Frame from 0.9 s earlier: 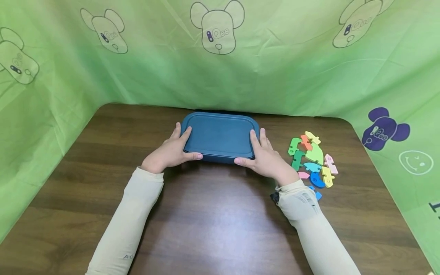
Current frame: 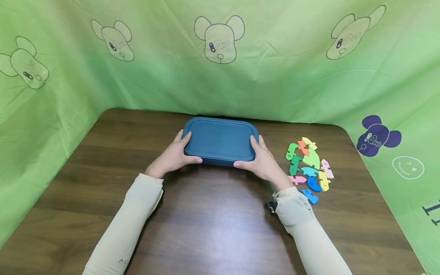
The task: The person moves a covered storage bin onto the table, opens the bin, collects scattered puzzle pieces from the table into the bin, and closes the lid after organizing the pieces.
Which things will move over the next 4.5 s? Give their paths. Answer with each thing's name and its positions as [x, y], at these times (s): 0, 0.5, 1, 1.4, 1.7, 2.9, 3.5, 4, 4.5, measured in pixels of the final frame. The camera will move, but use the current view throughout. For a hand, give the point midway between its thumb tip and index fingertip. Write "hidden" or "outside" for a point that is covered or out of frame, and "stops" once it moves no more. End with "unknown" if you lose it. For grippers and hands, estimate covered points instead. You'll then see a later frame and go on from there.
blue bin lid: [220, 138] [221, 139] [222, 139] [222, 137] [219, 135] [191, 125] [164, 126] [145, 131] [139, 139]
left hand: [208, 145] [209, 146] [209, 145] [208, 142] [205, 140] [173, 132] [145, 136] [125, 147] [120, 154]
right hand: [255, 148] [257, 149] [257, 148] [257, 145] [254, 142] [226, 134] [198, 134] [177, 139] [168, 156]

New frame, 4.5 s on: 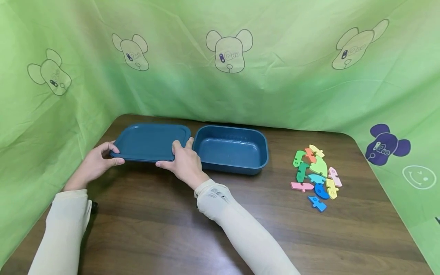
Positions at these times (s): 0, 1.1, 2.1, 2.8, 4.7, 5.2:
left hand: [133, 157] [144, 159] [185, 139] [217, 145] stops
right hand: [178, 159] [184, 156] [194, 157] [275, 152] unknown

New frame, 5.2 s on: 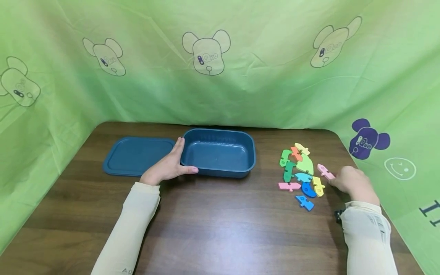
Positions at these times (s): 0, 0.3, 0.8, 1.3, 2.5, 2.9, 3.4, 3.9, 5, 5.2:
light pink puzzle piece: hidden hidden [329, 163] [318, 153] [256, 146] [248, 145] [242, 145] [233, 141] [208, 125] [206, 124]

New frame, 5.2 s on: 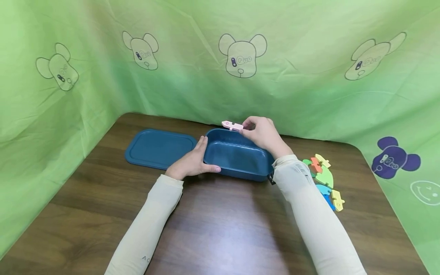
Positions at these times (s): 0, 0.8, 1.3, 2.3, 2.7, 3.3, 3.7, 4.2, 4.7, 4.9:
light pink puzzle piece: [232, 125] [226, 124] [224, 123] [223, 146] stops
right hand: [253, 129] [245, 127] [243, 126] [242, 145] [246, 135] [292, 131] [331, 152] [343, 166] stops

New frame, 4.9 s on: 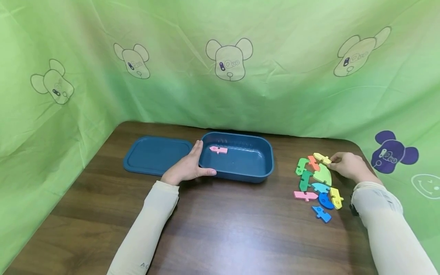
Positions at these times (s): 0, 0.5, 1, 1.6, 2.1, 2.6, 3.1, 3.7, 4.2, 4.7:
small yellow puzzle piece: [322, 158] [325, 158] [317, 147] [293, 139] [280, 136] [264, 136] [250, 137] [240, 140] [239, 141] [237, 143]
right hand: [342, 163] [345, 163] [336, 153] [312, 144] [300, 140] [284, 139] [270, 139] [261, 141] [258, 143] [257, 144]

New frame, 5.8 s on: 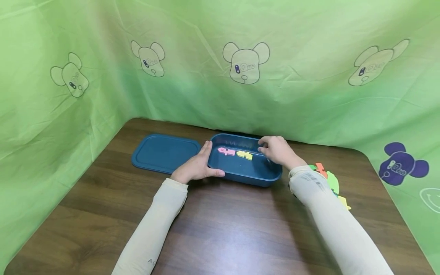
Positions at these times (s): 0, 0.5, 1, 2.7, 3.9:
right hand: [270, 146] [293, 145] [326, 162] [378, 211] [370, 212]

